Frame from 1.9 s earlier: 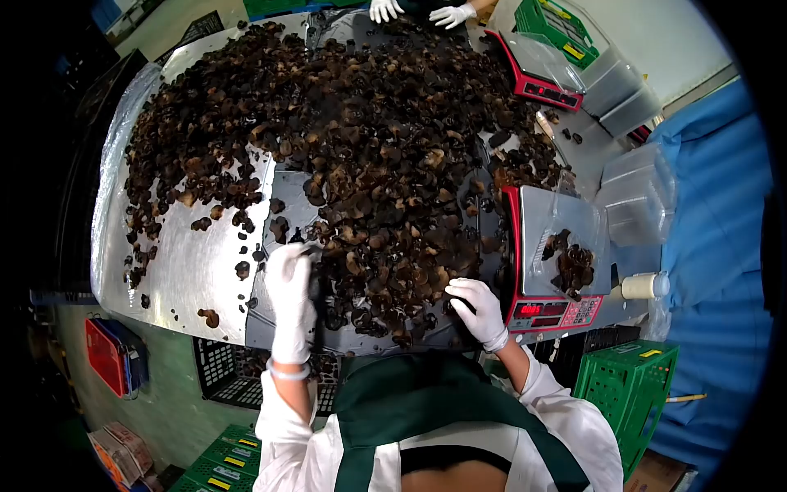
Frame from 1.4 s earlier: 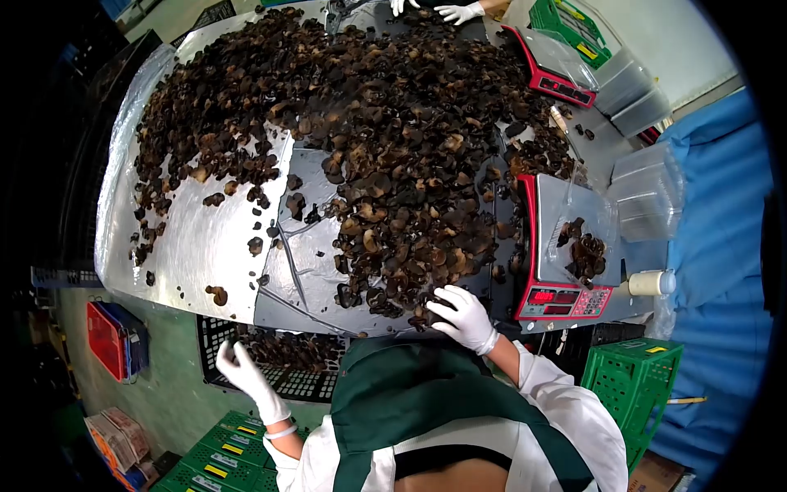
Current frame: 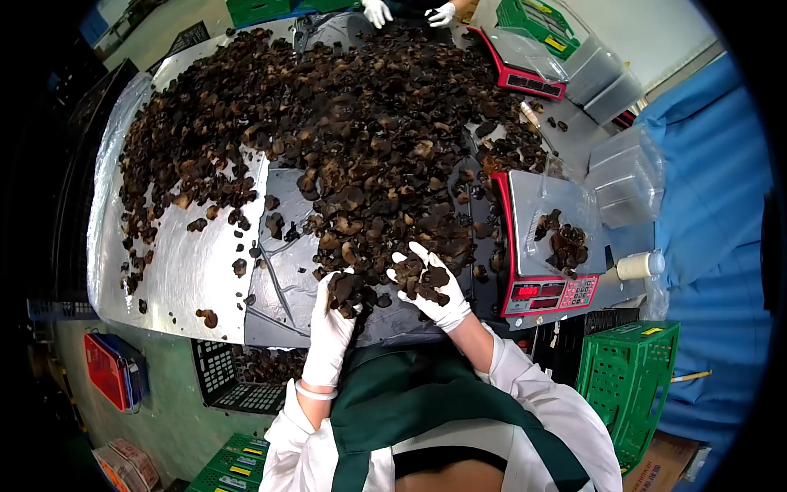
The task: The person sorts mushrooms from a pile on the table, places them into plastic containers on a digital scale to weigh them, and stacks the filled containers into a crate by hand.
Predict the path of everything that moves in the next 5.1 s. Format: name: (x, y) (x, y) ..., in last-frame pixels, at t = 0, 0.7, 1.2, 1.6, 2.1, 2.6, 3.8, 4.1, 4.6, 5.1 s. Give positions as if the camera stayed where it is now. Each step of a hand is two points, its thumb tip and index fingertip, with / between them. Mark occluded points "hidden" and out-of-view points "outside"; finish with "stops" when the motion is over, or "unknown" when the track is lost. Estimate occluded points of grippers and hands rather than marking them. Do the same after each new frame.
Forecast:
handful of dark mushrooms: (421, 279) (416, 273) (400, 279) (400, 276) (445, 286) (605, 245) hidden hidden hidden hidden
handful of dark mushrooms: (350, 293) (359, 282) (282, 336) (270, 356) (378, 285) (542, 221) hidden hidden hidden hidden
left hand: (321, 283)/(336, 275) (377, 281)/(369, 259) (263, 325)/(268, 320) (240, 356)/(253, 332) (344, 286)/(365, 250) (535, 204)/(536, 191) (328, 334)/(324, 329) (371, 332)/(356, 320) (329, 322)/(313, 306) (345, 319)/(340, 302)
right hand: (432, 254)/(410, 243) (438, 243)/(402, 234) (416, 245)/(376, 241) (408, 246)/(374, 238) (460, 264)/(438, 245) (633, 234)/(613, 221) (508, 298)/(504, 290) (435, 304)/(427, 280) (414, 312)/(412, 292) (360, 299)/(357, 295)

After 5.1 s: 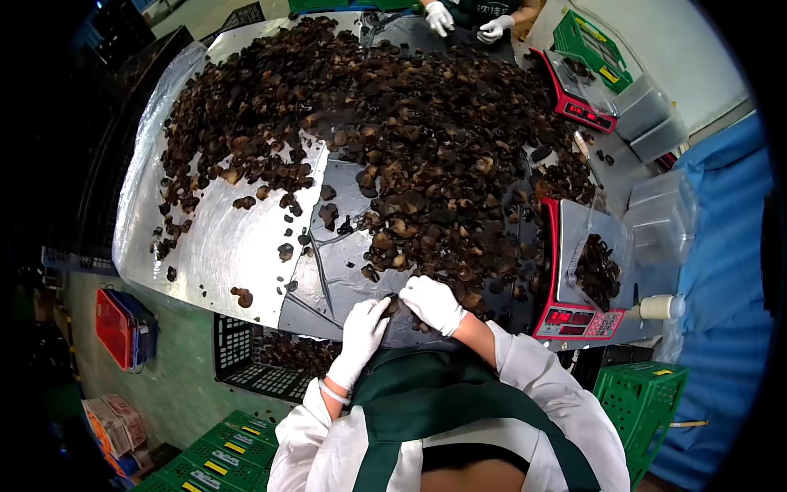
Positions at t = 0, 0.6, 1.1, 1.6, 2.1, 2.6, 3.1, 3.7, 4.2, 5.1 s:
handful of dark mushrooms: hidden hidden (386, 288) (488, 275) (607, 267) hidden hidden hidden hidden hidden
handful of dark mushrooms: hidden (378, 250) (425, 264) (547, 269) (628, 278) hidden hidden hidden hidden hidden
left hand: (386, 319)/(386, 301) (385, 307)/(387, 288) (366, 276)/(381, 265) (468, 257)/(484, 245) (607, 253)/(609, 246) (570, 214)/(567, 206) (575, 284)/(585, 262) (579, 287)/(583, 272) (342, 304)/(332, 291) (582, 336)/(581, 317)
right hand: (405, 301)/(404, 297) (383, 254)/(376, 242) (439, 257)/(418, 247) (558, 270)/(546, 251) (625, 284)/(633, 263) (644, 294)/(651, 280) (633, 293)/(644, 275) (633, 293)/(640, 281) (650, 288)/(653, 280) (611, 326)/(615, 313)

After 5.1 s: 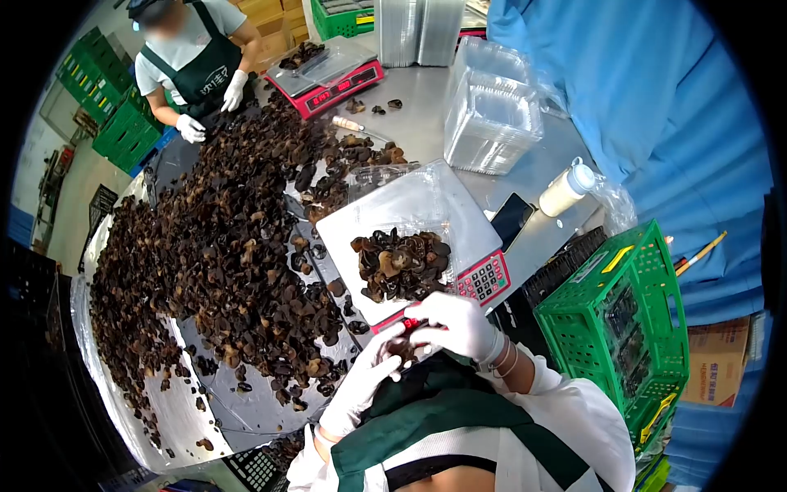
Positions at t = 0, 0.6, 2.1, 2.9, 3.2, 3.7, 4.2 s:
left hand: (399, 358)/(401, 329) (349, 362)/(349, 352) (293, 444)/(285, 437) (383, 362)/(377, 345) (345, 343)/(339, 334) (350, 294)/(341, 277) (356, 307)/(361, 296)
right hand: (416, 335)/(414, 316) (422, 257)/(421, 246) (475, 228)/(472, 214) (472, 236)/(469, 222) (475, 236)/(471, 223) (459, 220)/(461, 196) (464, 278)/(464, 272)

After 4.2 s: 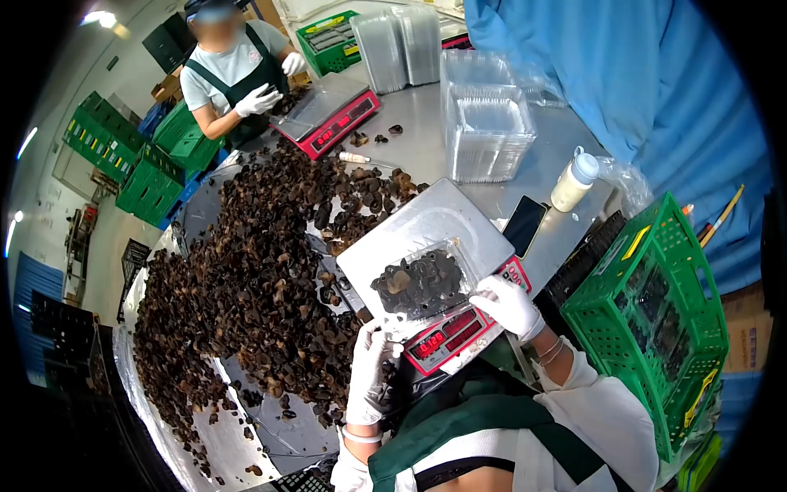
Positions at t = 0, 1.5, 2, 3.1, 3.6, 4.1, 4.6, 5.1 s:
clear plastic clamshell container: (422, 283) (672, 371) hidden hidden hidden hidden hidden hidden
left hand: (379, 331)/(384, 320) (498, 307)/(500, 299) (471, 342)/(472, 334) (320, 427)/(310, 422) (313, 420)/(307, 416) (325, 420)/(319, 413) (346, 418)/(325, 400) (292, 410)/(299, 401)
right hand: (477, 291)/(477, 284) (678, 361)/(686, 357) (624, 185)/(623, 184) (451, 314)/(446, 305) (371, 384)/(353, 370) (346, 404)/(333, 391) (351, 419)/(329, 394) (347, 360)/(332, 363)

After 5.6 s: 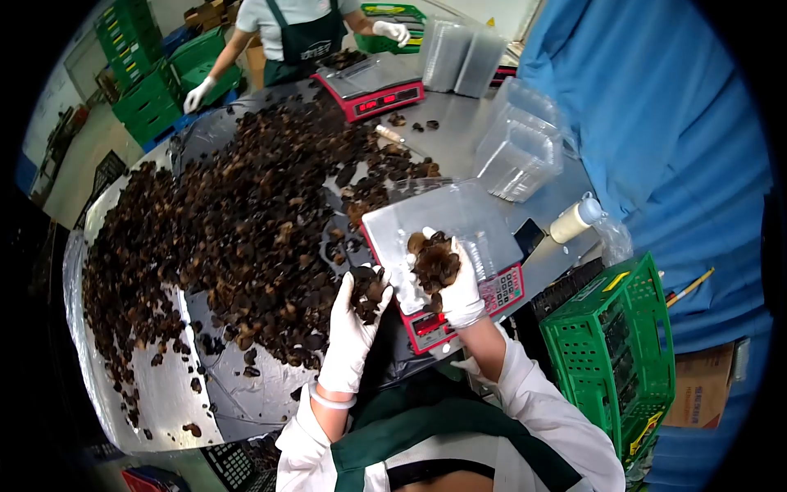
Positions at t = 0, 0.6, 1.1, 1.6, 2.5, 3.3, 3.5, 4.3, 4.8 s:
handful of dark mushrooms: (366, 293) (427, 260) hidden hidden hidden hidden hidden hidden hidden
handful of dark mushrooms: (434, 263) (476, 218) hidden hidden hidden hidden hidden hidden hidden
left hand: (344, 274)/(366, 271) (414, 253)/(417, 244) (391, 306)/(396, 300) (401, 345)/(404, 336) (246, 450)/(240, 445) (288, 365)/(280, 356) (286, 363)/(278, 353) (273, 365)/(264, 357) (236, 428)/(223, 421)
right hand: (455, 239)/(425, 233) (491, 207)/(477, 206) (470, 282)/(478, 264) (485, 237)/(483, 231) (455, 241)/(456, 217) (322, 356)/(298, 341) (312, 357)/(281, 343) (356, 349)/(341, 338) (367, 356)/(351, 349)

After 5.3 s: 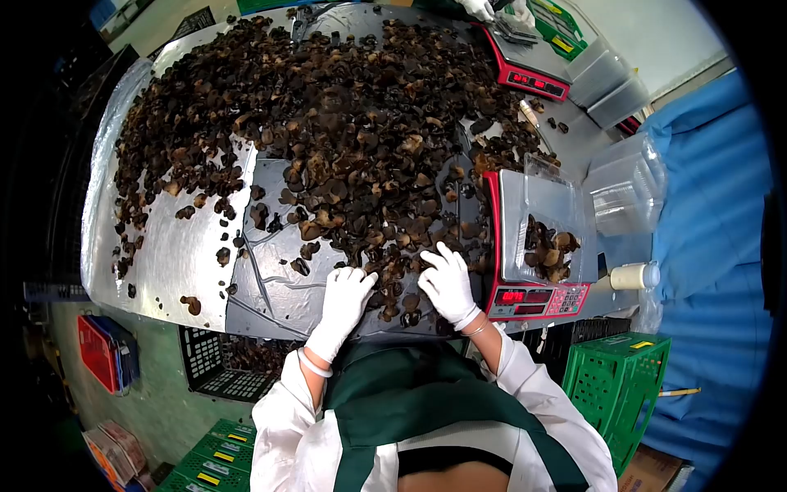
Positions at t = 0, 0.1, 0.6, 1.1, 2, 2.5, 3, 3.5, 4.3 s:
handful of dark mushrooms: hidden hidden hidden hidden hidden hidden hidden (391, 283) (516, 229)
handful of dark mushrooms: hidden hidden hidden hidden hidden hidden hidden (438, 277) (600, 248)
left hand: (369, 293)/(374, 277) (372, 293)/(371, 279) (259, 302)/(257, 299) (362, 315)/(354, 298) (391, 322)/(390, 313) (354, 329)/(354, 314) (395, 328)/(399, 283) (395, 293)/(397, 274) (498, 199)/(520, 192)
right hand: (419, 284)/(426, 281) (421, 289)/(428, 284) (359, 357)/(350, 332) (435, 301)/(440, 269) (454, 283)/(450, 278) (450, 258)/(449, 259) (413, 329)/(424, 282) (440, 277)/(440, 263) (608, 247)/(603, 232)

